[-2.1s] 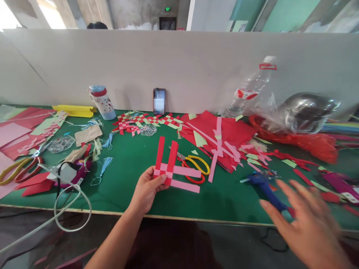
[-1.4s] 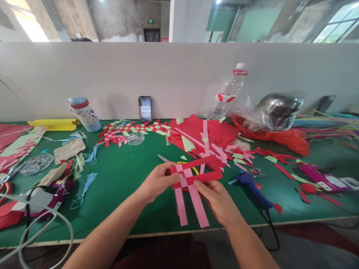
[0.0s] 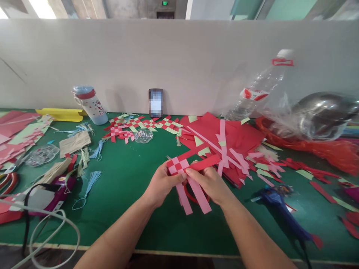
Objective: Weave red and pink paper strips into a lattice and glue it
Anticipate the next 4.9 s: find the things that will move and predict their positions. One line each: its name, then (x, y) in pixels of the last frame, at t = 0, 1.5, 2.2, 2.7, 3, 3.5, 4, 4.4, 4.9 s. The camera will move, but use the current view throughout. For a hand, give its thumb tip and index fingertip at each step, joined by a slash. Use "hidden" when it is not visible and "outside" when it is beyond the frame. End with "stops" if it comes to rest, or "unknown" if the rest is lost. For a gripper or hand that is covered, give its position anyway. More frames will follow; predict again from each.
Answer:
red and pink woven paper lattice: (183, 169) (184, 171) (187, 179) (185, 180) (180, 176) (168, 170) (161, 188) (155, 181) (155, 204)
scissors with red and yellow handles: (192, 193) (192, 193) (192, 193) (192, 193) (192, 193) (192, 193) (187, 184) (203, 176) (193, 164)
left hand: (190, 173)/(186, 170) (188, 171)/(181, 164) (187, 169)/(179, 174) (183, 165)/(177, 173) (179, 163)/(172, 170) (163, 165)/(163, 161) (162, 179)/(163, 173) (155, 167)/(161, 169) (167, 193)/(169, 189)
right hand: (186, 168)/(188, 178) (187, 172)/(198, 184) (192, 166)/(191, 175) (203, 162)/(203, 168) (233, 150)/(232, 166) (228, 165)/(231, 156) (197, 187)/(191, 174) (208, 180)/(210, 165) (190, 164)/(189, 154)

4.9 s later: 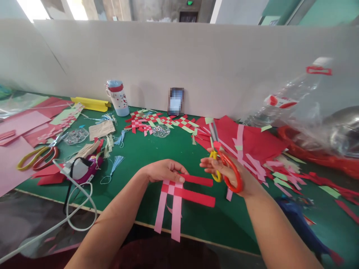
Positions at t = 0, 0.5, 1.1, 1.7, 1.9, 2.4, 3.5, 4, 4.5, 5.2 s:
red and pink woven paper lattice: (175, 190) (178, 177) (174, 160) (182, 167) (183, 169) (183, 169) (181, 163) (180, 159) (181, 160) (183, 165)
scissors with red and yellow handles: (220, 156) (205, 158) (220, 150) (212, 164) stops
left hand: (188, 181)/(188, 180) (183, 157)/(183, 158) (176, 152)/(174, 155) (183, 157)/(180, 157) (182, 155)/(179, 161) (183, 154)/(179, 161) (178, 147)/(176, 158) (177, 143)/(176, 157) (178, 145)/(177, 158) (183, 152)/(179, 161)
right hand: (211, 159)/(208, 152) (196, 169)/(196, 156) (212, 153)/(217, 145) (212, 170)/(211, 158) (215, 172)/(211, 161) (219, 148)/(211, 141) (186, 115)/(181, 105) (184, 116)/(183, 106) (181, 113)/(184, 109) unknown

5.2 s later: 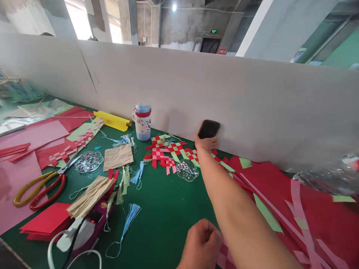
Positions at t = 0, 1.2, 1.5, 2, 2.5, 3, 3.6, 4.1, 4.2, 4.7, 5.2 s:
left hand: (225, 228)/(216, 238) (225, 228)/(215, 237) (222, 225)/(213, 236) (217, 225)/(211, 237) (218, 224)/(212, 236) (222, 226)/(213, 236) (217, 224)/(211, 235) (218, 223)/(212, 235) (217, 223)/(212, 235) (218, 223)/(212, 235) (225, 224)/(214, 234)

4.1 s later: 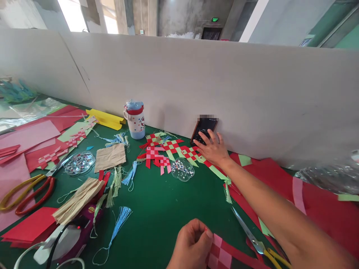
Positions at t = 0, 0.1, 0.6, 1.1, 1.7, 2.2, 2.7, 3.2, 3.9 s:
red and pink woven paper lattice: (220, 255) (221, 255) (221, 255) (222, 262) (220, 261) stops
left hand: (211, 227)/(206, 237) (210, 227)/(205, 238) (210, 227)/(205, 237) (217, 230)/(207, 238) (218, 230)/(207, 238) (210, 226)/(203, 235) (218, 229)/(207, 238) (217, 227)/(205, 236) (211, 228)/(204, 235)
right hand: (198, 149)/(194, 141) (199, 149)/(195, 142) (199, 148)/(195, 141) (205, 168)/(204, 164) (210, 157)/(202, 150) (203, 157)/(203, 150) (220, 148)/(209, 138) (212, 153)/(210, 143) (220, 143)/(214, 127)

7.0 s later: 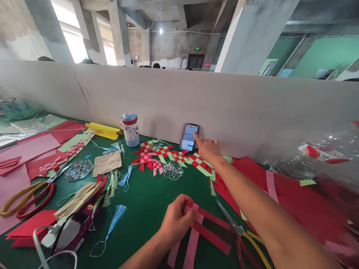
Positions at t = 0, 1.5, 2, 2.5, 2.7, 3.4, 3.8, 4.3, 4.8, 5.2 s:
red and pink woven paper lattice: (195, 220) (195, 215) (190, 234) stops
smartphone: (189, 137) (189, 137) (190, 139) (192, 142) (191, 174) (190, 193) (191, 195) (190, 193) (190, 193) (193, 197)
left hand: (198, 205)/(193, 209) (193, 207)/(192, 205) (185, 204)/(187, 194) (178, 188)/(178, 181) (171, 182)/(181, 177) (173, 189)/(191, 192) (174, 189)/(192, 191) (174, 189)/(191, 192) (173, 189)/(191, 192) (177, 191)/(192, 193)
right hand: (201, 146)/(195, 132) (194, 141)/(196, 138) unknown

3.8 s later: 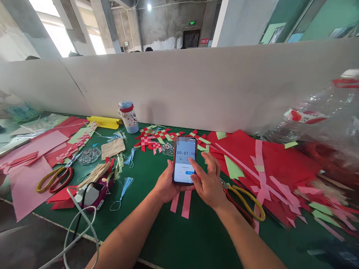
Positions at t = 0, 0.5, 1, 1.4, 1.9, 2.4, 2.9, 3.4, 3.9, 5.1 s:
right hand: (193, 174)/(190, 158) (201, 170)/(199, 154) (200, 171)/(197, 156) (195, 167)/(194, 151) (185, 157)/(185, 143) (198, 155)/(198, 138) (187, 156)/(186, 139) (193, 152)/(190, 136) (216, 169)/(208, 168) (194, 184)/(194, 172)

